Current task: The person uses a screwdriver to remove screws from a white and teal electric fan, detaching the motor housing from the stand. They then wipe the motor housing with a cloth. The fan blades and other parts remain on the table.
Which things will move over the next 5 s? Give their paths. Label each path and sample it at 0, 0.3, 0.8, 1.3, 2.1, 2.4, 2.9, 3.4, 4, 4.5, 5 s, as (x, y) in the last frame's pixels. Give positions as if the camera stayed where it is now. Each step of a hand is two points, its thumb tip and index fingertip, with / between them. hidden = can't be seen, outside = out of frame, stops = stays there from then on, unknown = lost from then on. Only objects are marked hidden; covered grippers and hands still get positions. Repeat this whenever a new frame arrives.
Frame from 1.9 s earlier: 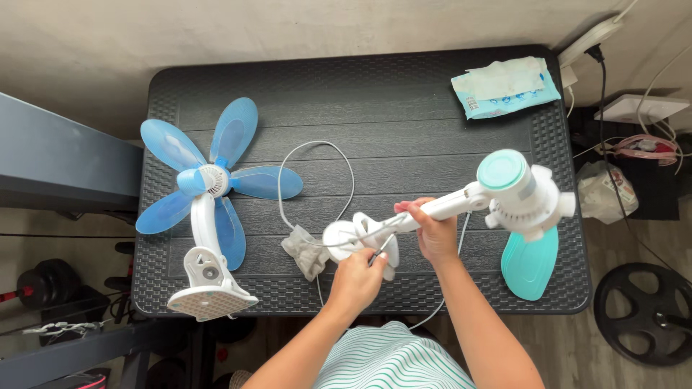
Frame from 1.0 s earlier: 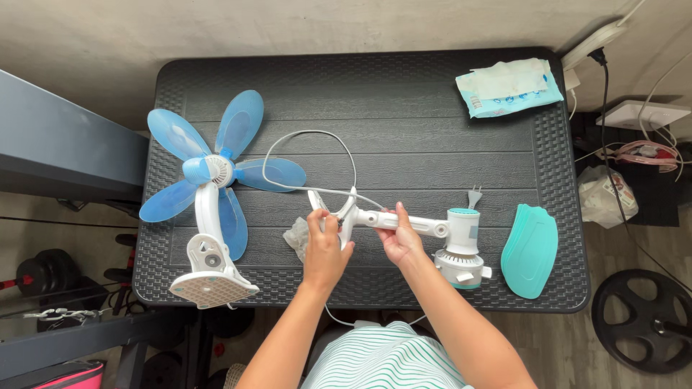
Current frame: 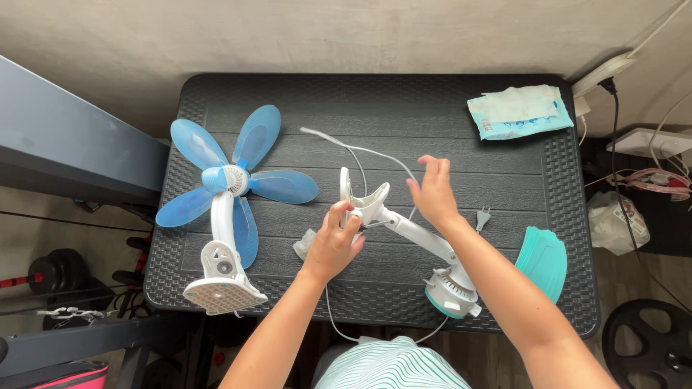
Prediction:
white and teal clip fan: (416, 234) (418, 238) (423, 236) (428, 239) (430, 249) stops
black-handled screwdriver: (344, 220) (352, 204) (372, 208) (384, 235) (401, 238) stops
left hand: (363, 239)/(358, 223) (364, 227)/(366, 205) (374, 216)/(372, 202) (389, 244)/(385, 230) (404, 245)/(379, 247) (384, 246)/(379, 246) (407, 241)/(390, 245) (409, 236)/(396, 247) (408, 229)/(392, 250) (409, 227)/(393, 245) (405, 231)/(395, 258)
right hand: (408, 179)/(421, 159) (402, 203)/(395, 195) (418, 193)/(389, 219) (439, 186)/(408, 209) (444, 196)/(412, 216) (440, 194)/(411, 217) (436, 195)/(410, 218) (431, 199)/(411, 225) stops

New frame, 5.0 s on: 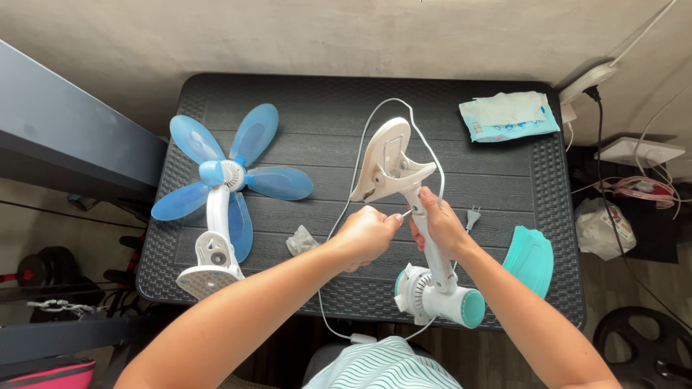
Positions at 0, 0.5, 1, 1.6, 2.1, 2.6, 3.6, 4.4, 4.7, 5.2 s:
white and teal clip fan: (427, 236) (428, 236) (427, 234) (432, 238) (433, 249) (434, 246) (436, 239) (426, 244) stops
black-handled screwdriver: (395, 219) (391, 229) (391, 239) (336, 203) (356, 169) (356, 163) (348, 161) (341, 153) (342, 153) (310, 172)
left hand: (399, 218)/(389, 243) (396, 220)/(388, 243) (392, 226)/(386, 248) (373, 214)/(343, 210) (380, 203)/(367, 158) (382, 204)/(368, 170) (371, 193)/(368, 158) (369, 187)/(350, 165) (370, 195)/(351, 164) (325, 176)/(325, 181)
right hand: (426, 188)/(409, 211) (427, 189)/(412, 212) (429, 191)/(411, 210) (441, 193)/(417, 216) (431, 196)/(407, 226) (445, 196)/(409, 230) (463, 180)/(415, 221) (455, 190)/(405, 223) (437, 198)/(401, 232) (414, 200)/(396, 224)

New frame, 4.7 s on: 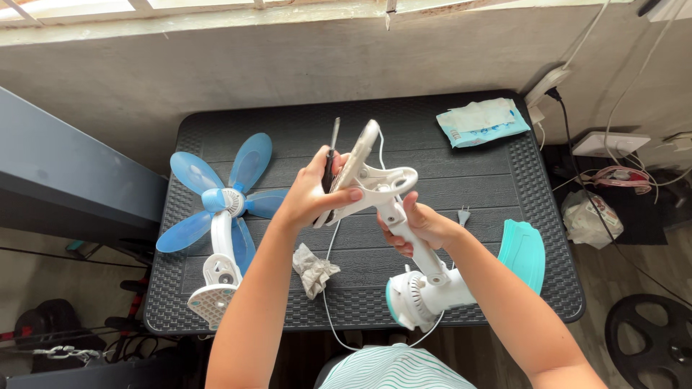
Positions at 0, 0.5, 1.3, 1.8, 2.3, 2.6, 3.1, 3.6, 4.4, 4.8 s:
black-handled screwdriver: (330, 162) (303, 182) (376, 233) (382, 231) (384, 233) (387, 235) (386, 241) (383, 233) (383, 232) (377, 238)
left hand: (359, 196)/(339, 172) (316, 183)/(317, 189) (376, 243)/(371, 236) (384, 242)/(374, 241) (388, 229)/(388, 243) (389, 232)/(395, 248) (385, 229)/(392, 241) (391, 234)/(398, 239) (374, 251)/(378, 224) (382, 233)/(382, 248)
right hand: (419, 193)/(392, 231) (400, 198)/(387, 224) (410, 191)/(395, 219) (405, 191)/(392, 219) (406, 191)/(396, 216) (407, 192)/(398, 217) (411, 191)/(398, 214) (409, 193)/(398, 217) (401, 202)/(390, 224) (406, 199)/(398, 219)

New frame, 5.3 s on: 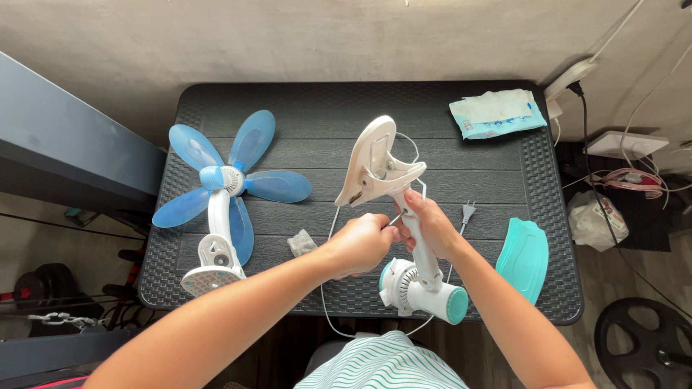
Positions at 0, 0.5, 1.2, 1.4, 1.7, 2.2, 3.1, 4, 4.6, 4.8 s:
white and teal clip fan: (417, 240) (418, 245) (426, 231) (426, 231) (428, 234) (427, 234) (424, 226) (414, 249) (410, 243) (410, 245)
black-handled screwdriver: (384, 227) (387, 225) (371, 223) (380, 230) (389, 221) (391, 217) (298, 202) (310, 226) (323, 239) (324, 234)
left hand: (393, 230)/(393, 240) (379, 244)/(376, 230) (383, 207)/(394, 223) (392, 215)/(396, 238) (400, 220)/(401, 237) (400, 221)/(388, 227) (332, 217)/(315, 215) (354, 240)/(318, 212) (359, 241)/(328, 233) (365, 242)/(331, 229)
right hand: (411, 192)/(400, 212) (407, 193)/(396, 216) (418, 184)/(407, 204) (420, 184)/(409, 205) (421, 184)/(410, 205) (416, 184)/(407, 206) (398, 221)/(408, 195) (377, 251)/(385, 223) (371, 242)/(383, 223) (373, 248)/(383, 228)

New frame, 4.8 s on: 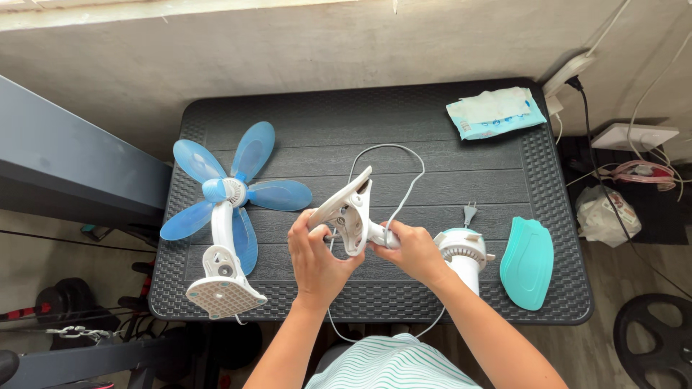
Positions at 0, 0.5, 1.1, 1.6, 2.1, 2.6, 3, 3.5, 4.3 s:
white and teal clip fan: (409, 245) (419, 241) (442, 212) (437, 220) (421, 225) (386, 211) (382, 240) (387, 223) (393, 226)
black-handled screwdriver: (322, 238) (296, 232) (329, 247) (331, 262) (332, 262) (284, 212) (322, 171) (334, 195) (360, 218)
left hand: (363, 244)/(328, 232) (344, 243)/(306, 224) (352, 254)/(337, 252) (346, 262)/(343, 249) (354, 253)/(343, 249) (330, 219)/(292, 205) (355, 212)/(331, 170) (333, 197)/(329, 195) (362, 227)/(356, 213)
right hand: (372, 250)/(382, 230) (394, 242)/(393, 240) (463, 169)/(438, 177) (481, 178)/(452, 173) (469, 196)/(453, 202) (383, 256)/(383, 246) (365, 246)/(350, 230) (370, 204)/(372, 208) (371, 206)/(377, 208)

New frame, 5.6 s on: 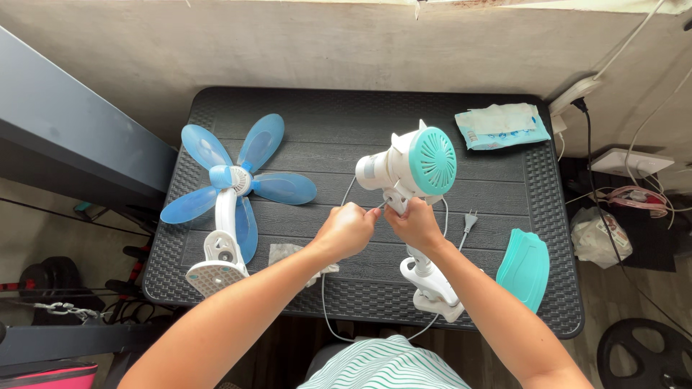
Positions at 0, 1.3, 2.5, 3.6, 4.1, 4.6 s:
black-handled screwdriver: (371, 213) (378, 227) (378, 210) (391, 208) (390, 209) (403, 210)
left hand: (379, 209)/(366, 239) (378, 220)/(396, 228) (375, 212)/(378, 218) (396, 205)/(407, 214) (393, 210)/(398, 225) (408, 208)/(410, 225)
right hand: (387, 210)/(388, 214) (389, 220)/(389, 209) (389, 205)/(390, 201) (394, 205)/(402, 199) (397, 207)/(398, 198) (411, 205)/(409, 199)

